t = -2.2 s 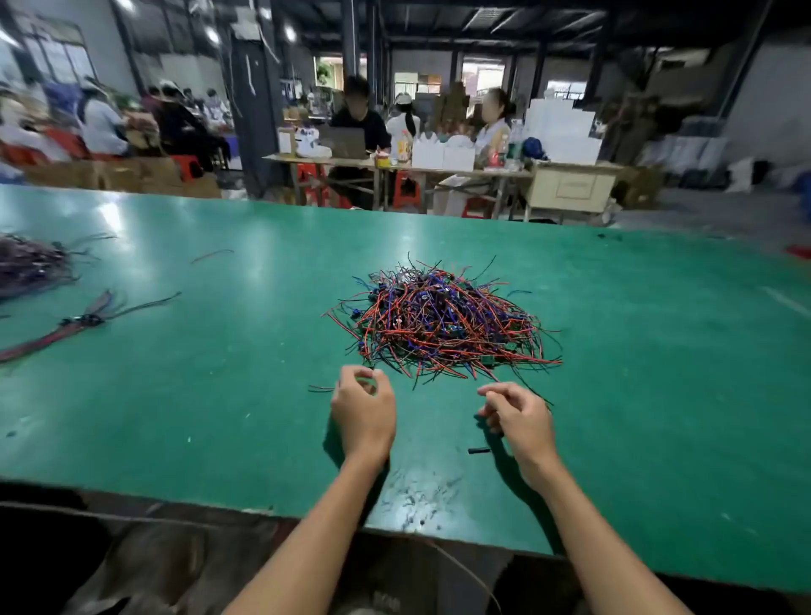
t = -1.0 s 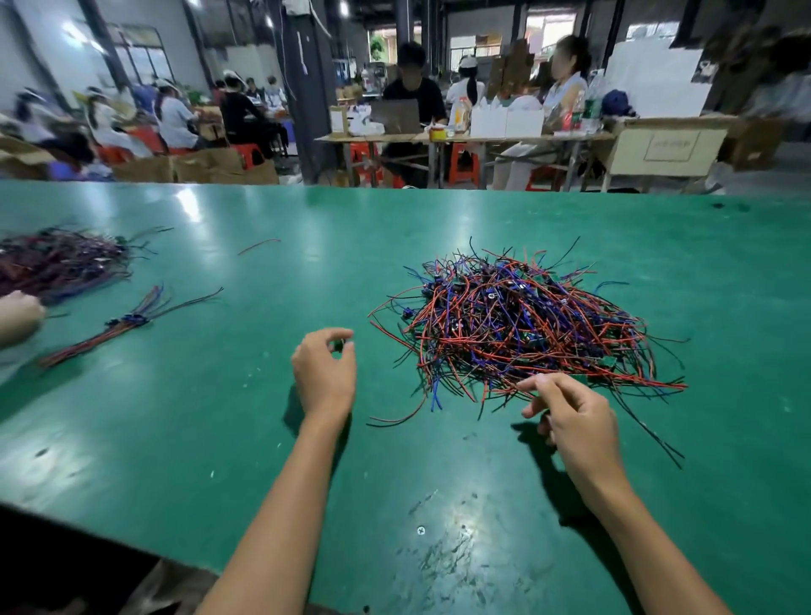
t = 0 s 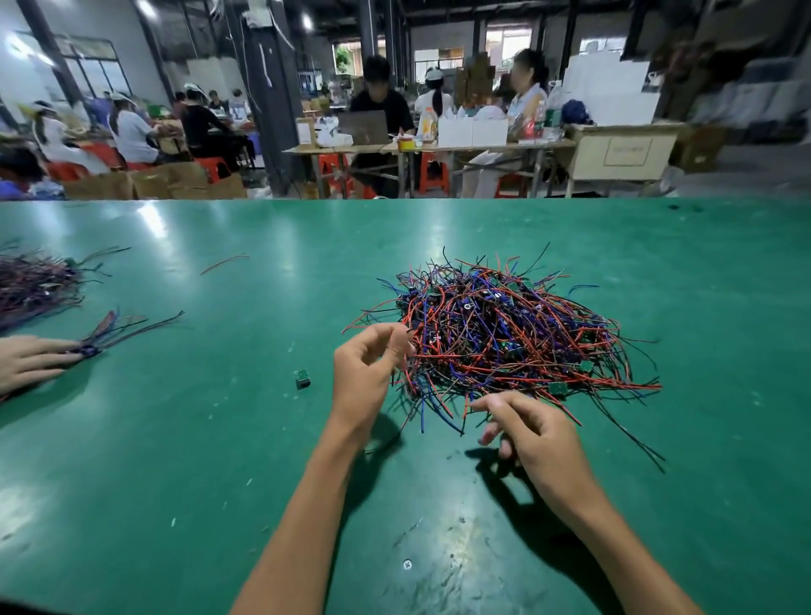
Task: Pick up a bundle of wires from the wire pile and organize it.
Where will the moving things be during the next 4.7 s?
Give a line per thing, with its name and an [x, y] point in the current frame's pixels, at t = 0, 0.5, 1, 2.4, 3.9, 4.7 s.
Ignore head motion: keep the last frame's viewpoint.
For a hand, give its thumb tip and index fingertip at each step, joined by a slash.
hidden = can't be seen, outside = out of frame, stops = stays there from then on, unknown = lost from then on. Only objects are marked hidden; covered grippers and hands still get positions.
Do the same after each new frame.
short loose black wire: hidden [444, 358] [285, 370] stops
small circuit board with red, black and blue wires: hidden hidden hidden hidden [429, 394] [486, 376]
left hand: [404, 329]/[410, 334] [454, 358]/[455, 349] [376, 370]/[374, 340] [417, 370]/[411, 383] [447, 397]/[450, 383] [488, 387]/[490, 355]
right hand: [486, 398]/[471, 406] [514, 379]/[493, 381] [506, 393]/[491, 404] [497, 411]/[487, 407] [544, 385]/[530, 379] [511, 347]/[492, 360]

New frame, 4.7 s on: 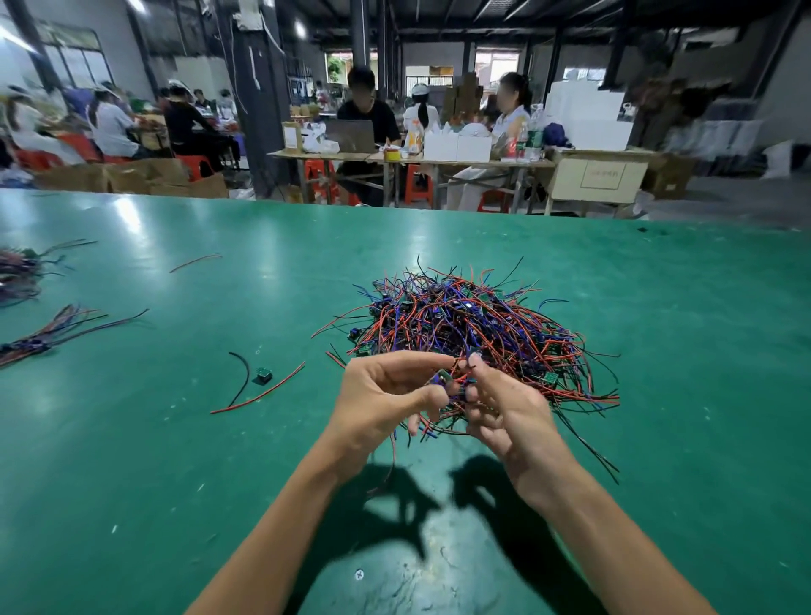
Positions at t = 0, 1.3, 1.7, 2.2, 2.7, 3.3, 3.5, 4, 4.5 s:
small circuit board with red, black and blue wires: [445, 383] [483, 365] [481, 385] [265, 350] [247, 391] stops
small circuit board with red, black and blue wires: hidden hidden hidden [382, 404] [383, 402] [383, 426] [391, 385] [438, 392] [324, 320]
left hand: [448, 394]/[451, 362] [449, 391]/[457, 347] [450, 382]/[451, 354] [276, 348]/[271, 338] [363, 408]/[388, 378] [358, 414]/[383, 401] [369, 381]/[381, 368] [421, 403]/[425, 380] [312, 328]/[305, 324]
right hand: [472, 355]/[455, 367] [533, 366]/[539, 337] [524, 370]/[527, 348] [482, 393]/[487, 372] [458, 438]/[457, 431] [461, 438]/[454, 434] [461, 434]/[455, 423] [482, 391]/[451, 382] [502, 380]/[460, 365]

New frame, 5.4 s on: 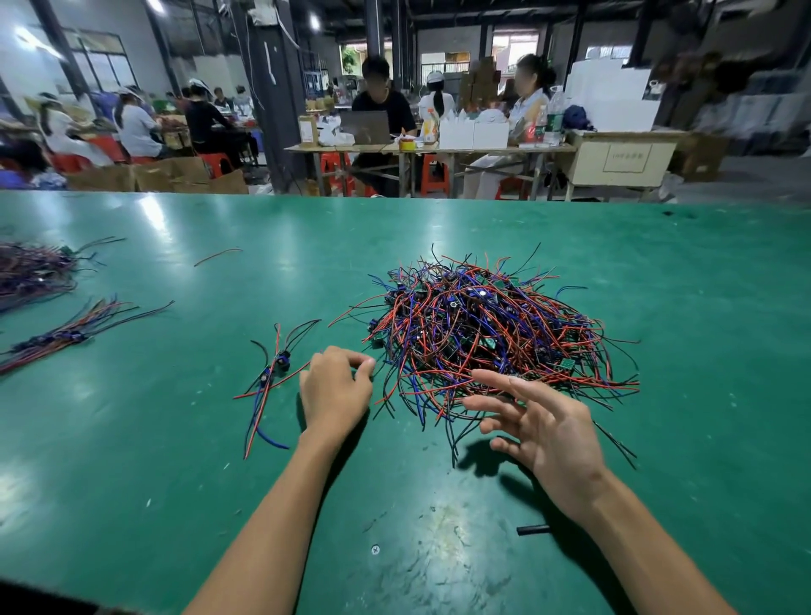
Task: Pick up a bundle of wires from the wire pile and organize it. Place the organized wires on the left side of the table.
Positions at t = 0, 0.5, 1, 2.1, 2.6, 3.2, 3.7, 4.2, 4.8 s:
small circuit board with red, black and blue wires: hidden hidden [452, 395] [451, 361] [352, 368] [249, 376] stops
small circuit board with red, black and blue wires: hidden hidden hidden [462, 442] [421, 381] [377, 315] [296, 365] stops
small circuit board with red, black and blue wires: hidden hidden hidden hidden hidden hidden hidden [424, 425] [438, 501]
left hand: [366, 357]/[368, 362] [410, 360]/[412, 368] [474, 403]/[473, 406] [430, 357]/[436, 354] [272, 344]/[256, 333] [357, 325]/[361, 320] [412, 370]/[421, 331] [450, 360]/[449, 351] [486, 391]/[477, 392]
right hand: [513, 380]/[470, 374] [485, 391]/[466, 383] [470, 406]/[460, 365] [545, 356]/[558, 344] [466, 407]/[462, 406] [486, 383]/[477, 374] [476, 407]/[465, 409] [457, 418]/[464, 371] [480, 406]/[465, 397]

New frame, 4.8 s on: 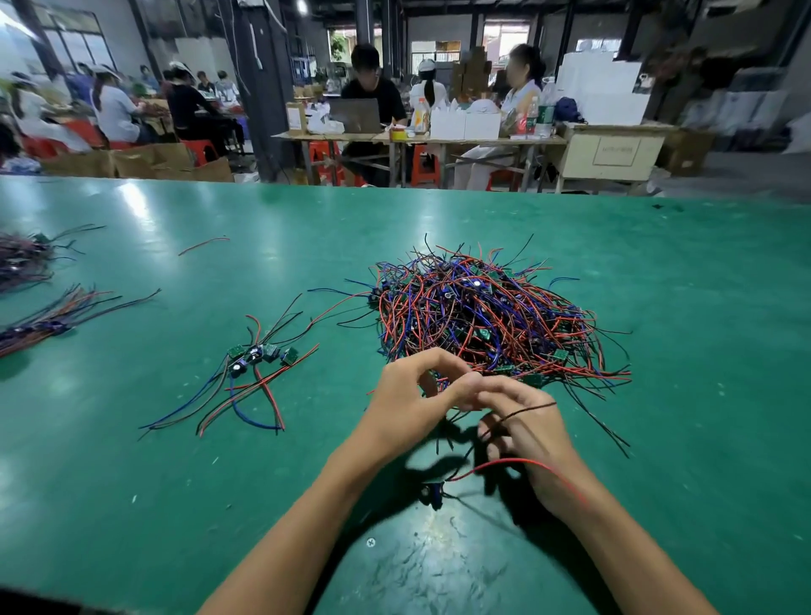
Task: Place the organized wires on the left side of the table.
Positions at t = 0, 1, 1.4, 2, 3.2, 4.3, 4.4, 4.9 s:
small circuit board with red, black and blue wires: [433, 492] [272, 341] [257, 352] stops
left hand: [482, 381]/[473, 382] [278, 312]/[270, 314] [392, 349]/[374, 351] [404, 344]/[404, 344] [454, 397]/[456, 348] [446, 360]/[451, 384] [444, 364]/[450, 372] [480, 394]/[480, 390]
right hand: [475, 396]/[460, 388] [528, 370]/[509, 365] [521, 375]/[501, 373] [512, 378]/[495, 374] [530, 352]/[512, 341] [526, 352]/[521, 350] [530, 352]/[524, 345] [553, 335]/[539, 325]

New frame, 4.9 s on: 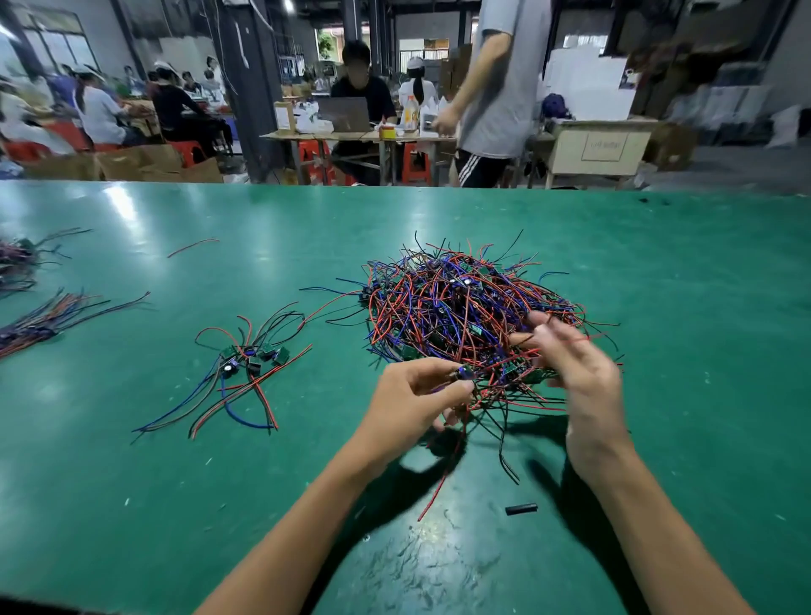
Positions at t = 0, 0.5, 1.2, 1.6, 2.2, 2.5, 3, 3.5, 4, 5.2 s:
small circuit board with red, black and blue wires: [465, 374] [463, 374] [466, 379] [468, 382] [472, 392] [470, 399] [467, 407] [436, 355] [500, 362] [473, 415]
left hand: [472, 388]/[472, 384] [470, 385]/[471, 374] [463, 384]/[469, 379] [473, 384]/[474, 381] [476, 387]/[481, 393] [473, 394]/[462, 407] [481, 409]/[468, 420] [428, 339]/[429, 337] [479, 387]/[471, 373] [479, 409]/[484, 418]
right hand: [542, 328]/[529, 319] [487, 374]/[467, 375] [483, 366]/[474, 372] [485, 363]/[479, 370] [480, 373]/[458, 371] [498, 361]/[475, 357] [542, 348]/[526, 340] [450, 387]/[459, 369] [515, 338]/[493, 362] [508, 360]/[484, 364]

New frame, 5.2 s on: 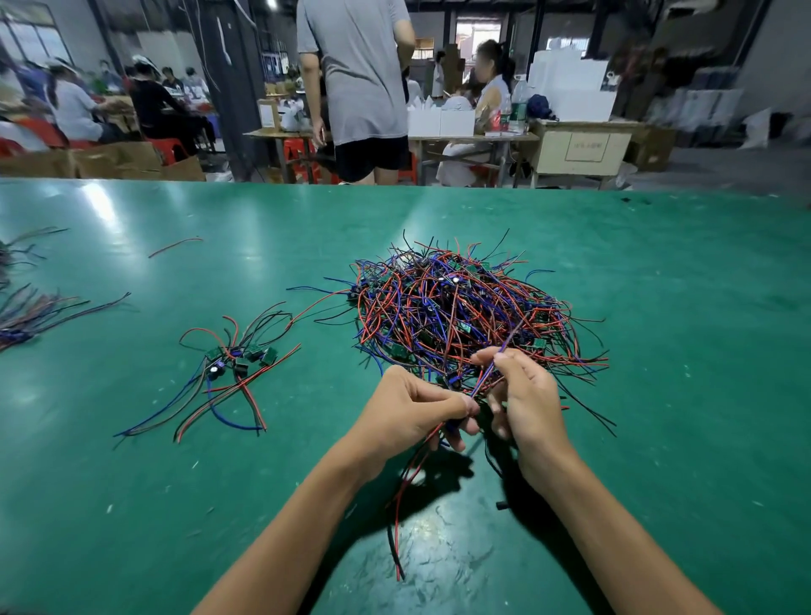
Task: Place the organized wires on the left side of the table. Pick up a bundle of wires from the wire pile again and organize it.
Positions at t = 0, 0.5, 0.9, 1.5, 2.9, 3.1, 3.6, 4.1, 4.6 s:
small circuit board with red, black and blue wires: [464, 411] [452, 405] [464, 374] [482, 362] hidden [663, 358] stops
small circuit board with red, black and blue wires: hidden hidden hidden hidden hidden hidden [553, 343] [510, 321] [475, 324]
left hand: [470, 405]/[475, 414] [463, 386]/[472, 392] [434, 374]/[438, 369] [437, 368]/[432, 377] [430, 367]/[431, 374] [428, 377]/[434, 367] [432, 379]/[438, 364] [476, 384]/[475, 372] [403, 326]/[415, 327]
right hand: [498, 357]/[474, 361] [507, 336]/[480, 340] [511, 343]/[497, 342] [522, 335]/[516, 347] [597, 334]/[601, 321] [522, 344]/[524, 345] [553, 326]/[554, 331] [516, 332]/[508, 305] [501, 336]/[499, 312]

